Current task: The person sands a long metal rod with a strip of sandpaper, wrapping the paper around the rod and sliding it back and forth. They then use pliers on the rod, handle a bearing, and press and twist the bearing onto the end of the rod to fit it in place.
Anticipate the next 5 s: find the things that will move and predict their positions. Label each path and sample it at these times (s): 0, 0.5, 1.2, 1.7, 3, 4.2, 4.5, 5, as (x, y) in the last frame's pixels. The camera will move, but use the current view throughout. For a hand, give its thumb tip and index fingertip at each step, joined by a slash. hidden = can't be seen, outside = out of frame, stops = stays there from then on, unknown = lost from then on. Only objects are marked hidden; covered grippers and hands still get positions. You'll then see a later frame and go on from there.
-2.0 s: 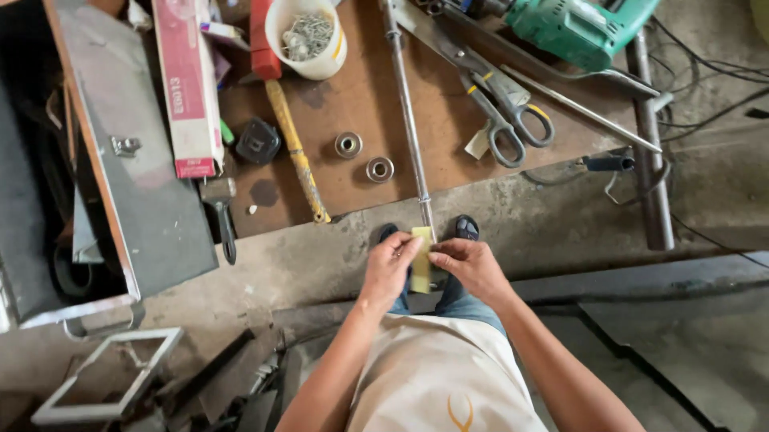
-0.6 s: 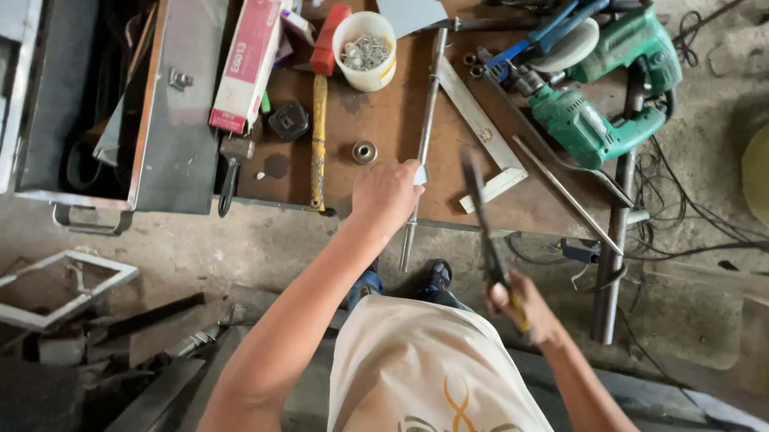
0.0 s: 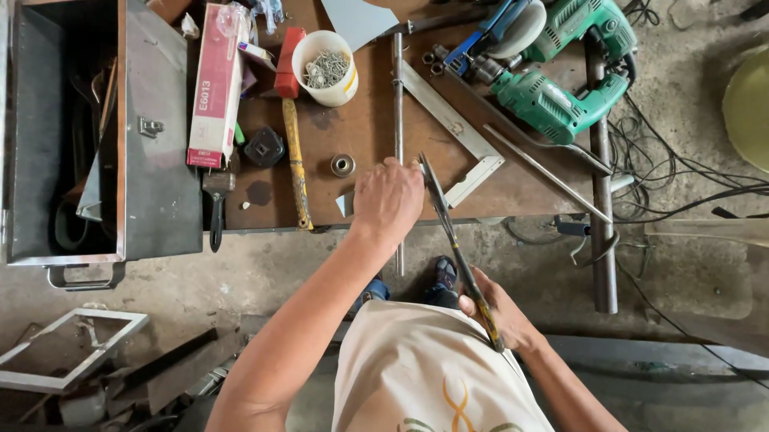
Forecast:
yellow sheet strip: (346, 204) (405, 197) (435, 205) (441, 209) (449, 216) (406, 223) (401, 221) (381, 275)
tin snips with grey and yellow handles: (463, 262) (472, 268) (493, 289) (499, 297) (505, 310) (500, 261) (498, 237) (454, 115)
left hand: (412, 180)/(402, 179) (408, 184)/(423, 187) (443, 211)/(443, 215) (448, 217)/(442, 219) (447, 227)/(445, 227) (414, 245)/(419, 230) (411, 247)/(415, 235) (386, 273)/(384, 275)
right hand: (459, 303)/(461, 294) (489, 329)/(466, 306) (511, 358)/(490, 328) (520, 368)/(496, 341) (522, 372)/(495, 328) (506, 293)/(503, 300) (499, 267)/(502, 265) (461, 158)/(482, 142)

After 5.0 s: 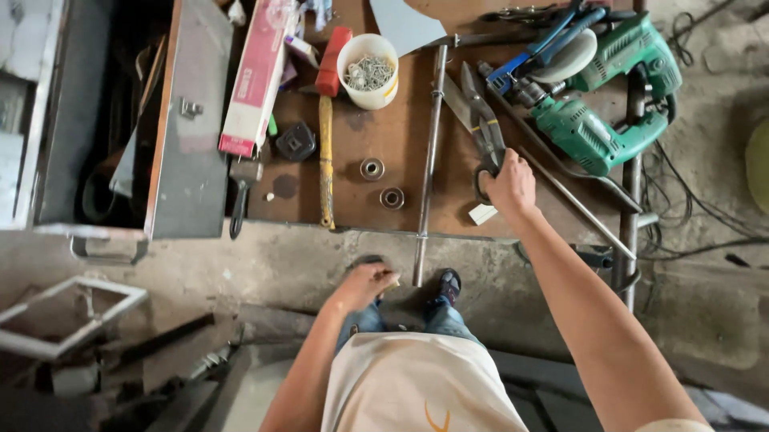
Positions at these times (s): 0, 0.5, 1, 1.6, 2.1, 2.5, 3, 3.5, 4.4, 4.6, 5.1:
yellow sheet strip: (392, 280) (388, 280) (403, 278) (402, 271) (407, 268) (408, 267) (408, 267) (407, 267) (406, 265) (403, 267) (386, 267)
tin snips with grey and yellow handles: (483, 130) (465, 156) stops
flat metal file with black handle: (555, 156) (555, 156) (533, 190) (420, 352) (410, 346) (404, 343) (411, 339) (407, 335) (412, 338) (414, 327) (520, 142)
left hand: (398, 279)/(394, 280) (391, 274)/(395, 277) (404, 272)/(404, 274) (402, 276)/(405, 276) (404, 268)/(407, 268) (404, 264)/(402, 262) (403, 264)/(399, 262) (401, 263)/(399, 261) (400, 262)/(400, 260) (399, 261)/(398, 262) (390, 263)/(389, 256)
right hand: (485, 173)/(508, 160) (559, 187)/(565, 170) (537, 218)/(554, 225) (403, 370)/(406, 385) (395, 365)/(407, 366) (391, 359)/(407, 359) (392, 355)/(400, 365) (387, 356)/(394, 367) (391, 359)/(399, 372) (403, 350)/(411, 362) (527, 177)/(537, 171)

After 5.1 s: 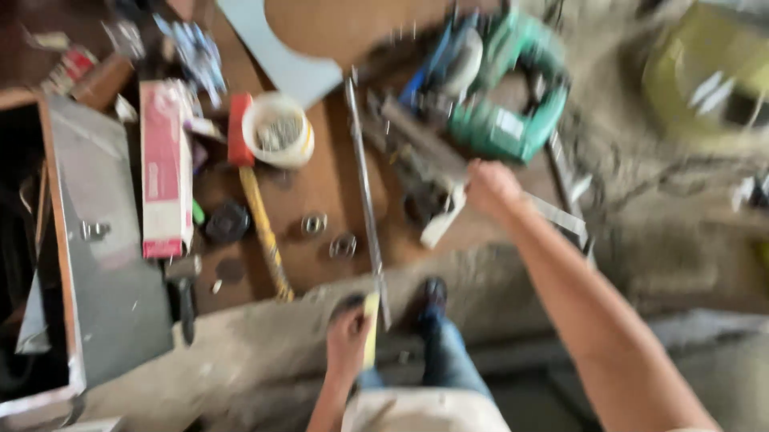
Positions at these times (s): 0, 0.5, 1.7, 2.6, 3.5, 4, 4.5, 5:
yellow sheet strip: (370, 326) (419, 315) (413, 296) (342, 279) (345, 257) (392, 266) (417, 267) (421, 233)
tin snips with grey and yellow handles: (408, 174) (408, 174) (408, 174) (408, 174) (441, 234) (479, 329) (502, 350) (499, 351)
flat metal file with black handle: (451, 162) (450, 180) stops
left hand: (372, 321)/(369, 314) (406, 331)/(400, 329) (376, 300)/(399, 318) (356, 284)/(332, 279) (356, 268)/(339, 248) (389, 267)/(395, 258) (437, 273)/(427, 250) (424, 244)/(414, 216)
right hand: (469, 190)/(476, 182) (427, 338)/(426, 341) (415, 294)/(413, 296) (414, 215)/(429, 181) (445, 276)/(448, 275) (524, 398)/(483, 360) (534, 425)/(492, 366) (515, 412)/(486, 360)

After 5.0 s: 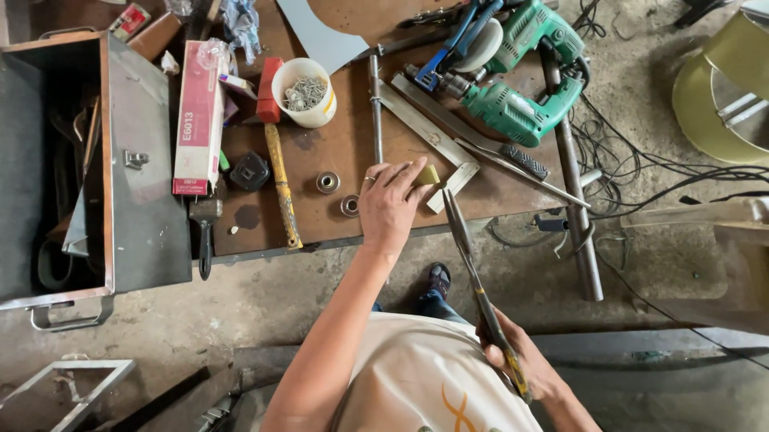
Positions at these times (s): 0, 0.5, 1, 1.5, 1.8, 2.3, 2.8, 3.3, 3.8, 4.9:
yellow sheet strip: (427, 175) (440, 187) (442, 189) (443, 192) (446, 193) (446, 194) (400, 192) (350, 220) (436, 250) (422, 257)
tin snips with grey and yellow handles: (483, 295) (482, 281) (480, 279) (481, 282) (484, 284) (482, 285) (478, 253) (420, 150) (428, 146) (428, 146)
left hand: (428, 188)/(422, 156) (439, 196)/(441, 170) (442, 200)/(442, 175) (444, 203)/(444, 180) (447, 204)/(446, 182) (445, 205)/(445, 186) (411, 197)/(394, 179) (369, 214)/(351, 222) (387, 239)/(405, 234) (386, 252)/(398, 271)
right hand: (488, 350)/(473, 311) (485, 337)/(470, 316) (483, 337)/(470, 297) (483, 337)/(469, 300) (480, 337)/(471, 305) (473, 335)/(473, 317) (474, 288)/(487, 286) (438, 182)/(448, 159) (435, 250)/(427, 243) (421, 258)/(421, 259)

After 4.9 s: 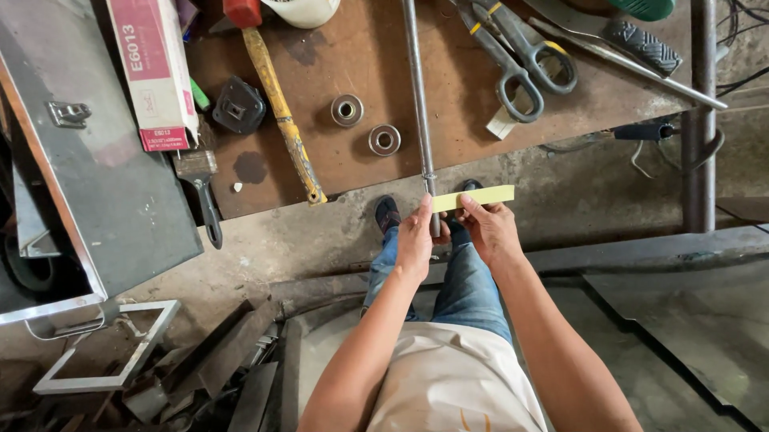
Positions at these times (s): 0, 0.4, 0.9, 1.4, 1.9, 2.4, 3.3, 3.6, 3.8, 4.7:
yellow sheet strip: (471, 198) (473, 196) (456, 198) (455, 203) (452, 198) (462, 205) (450, 205) (461, 206) (460, 206) (451, 207)
left hand: (425, 198)/(441, 218) (424, 197)/(431, 226) (417, 198)/(436, 224) (415, 203)/(438, 226) (416, 201)/(436, 218) (419, 205)/(437, 224) (417, 207)/(434, 232) (419, 208)/(439, 223) (417, 207)/(444, 218) (417, 208)/(434, 236)
right hand: (468, 197)/(468, 198) (465, 198)/(466, 196) (458, 197)/(451, 202) (452, 203)/(441, 219) (452, 201)/(444, 210) (457, 206)/(459, 204) (447, 208)/(444, 218) (446, 210)/(448, 207) (451, 208)/(450, 208) (449, 211)/(445, 221)

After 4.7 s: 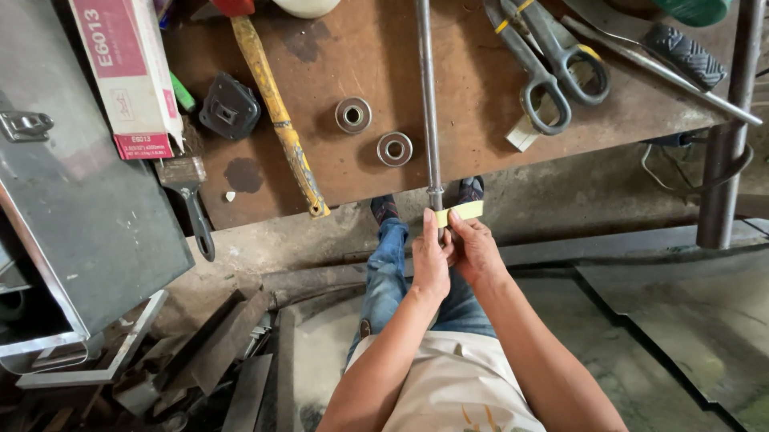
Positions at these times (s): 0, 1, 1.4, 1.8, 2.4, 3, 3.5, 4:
yellow sheet strip: (460, 212) (459, 227) (474, 271) (508, 267) (635, 277) (603, 239) (526, 230) (467, 120)
tin snips with grey and yellow handles: (536, 50) (536, 50) (536, 50) (536, 50) (536, 50) (536, 50) (536, 50) (534, 20)
left hand: (426, 214)/(443, 243) (418, 226)/(448, 242) (432, 283)/(444, 278) (504, 300)/(497, 256) (592, 290)/(620, 257) (554, 250)/(568, 218) (483, 274)/(493, 232) (408, 146)/(427, 142)
right hand: (457, 215)/(453, 225) (457, 226)/(447, 233) (477, 270)/(461, 270) (534, 267)/(485, 257) (627, 278)/(610, 254) (606, 245)/(588, 227) (532, 233)/(522, 236) (548, 111)/(566, 82)

